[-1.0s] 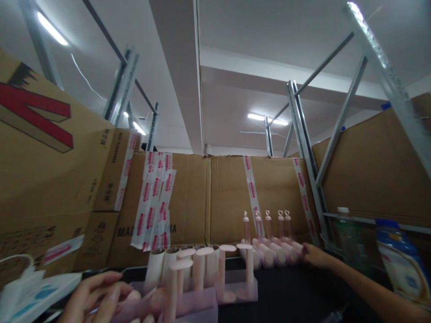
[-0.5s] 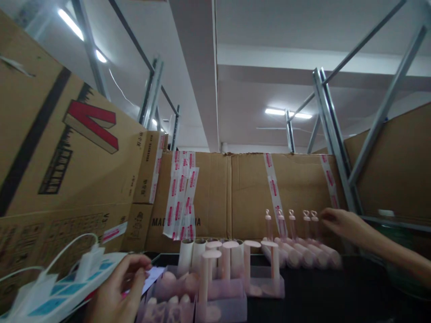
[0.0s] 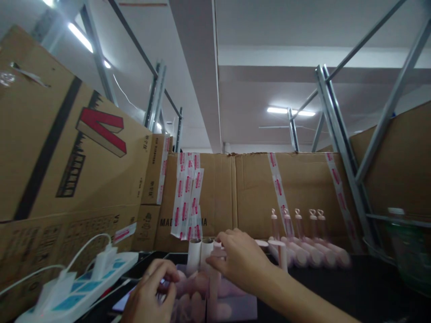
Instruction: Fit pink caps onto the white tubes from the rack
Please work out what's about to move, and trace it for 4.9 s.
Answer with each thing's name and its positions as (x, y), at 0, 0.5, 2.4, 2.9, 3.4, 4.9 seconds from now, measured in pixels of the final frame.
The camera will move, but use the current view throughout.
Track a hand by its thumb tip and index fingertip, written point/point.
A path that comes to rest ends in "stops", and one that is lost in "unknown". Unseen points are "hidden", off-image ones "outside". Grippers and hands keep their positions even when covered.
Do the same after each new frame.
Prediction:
white tube: (245, 255) (245, 255) (245, 255) (245, 256) (245, 256) (232, 277)
pink rod with disc ends: (214, 285) (219, 276) (224, 292) stops
left hand: (170, 281)/(175, 284) (173, 277)/(177, 279) (168, 275)/(167, 275) (121, 268)/(116, 267) (122, 268)/(115, 269) (140, 268)/(136, 269)
right hand: (211, 260)/(217, 252) (215, 255)/(221, 257) (243, 226)/(244, 224) (244, 247)/(243, 242) (243, 242)/(244, 238) (236, 260)/(231, 247)

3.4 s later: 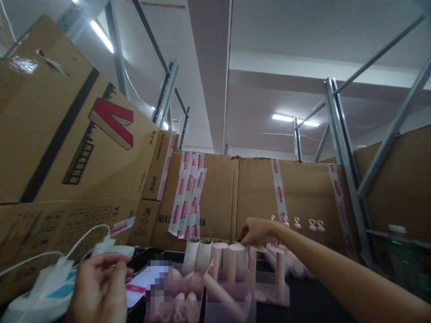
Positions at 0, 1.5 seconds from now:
white tube: (243, 260) (229, 282)
left hand: (123, 260)/(115, 260) (141, 262)/(137, 262)
right hand: (242, 246)/(243, 242) (239, 263)/(234, 249)

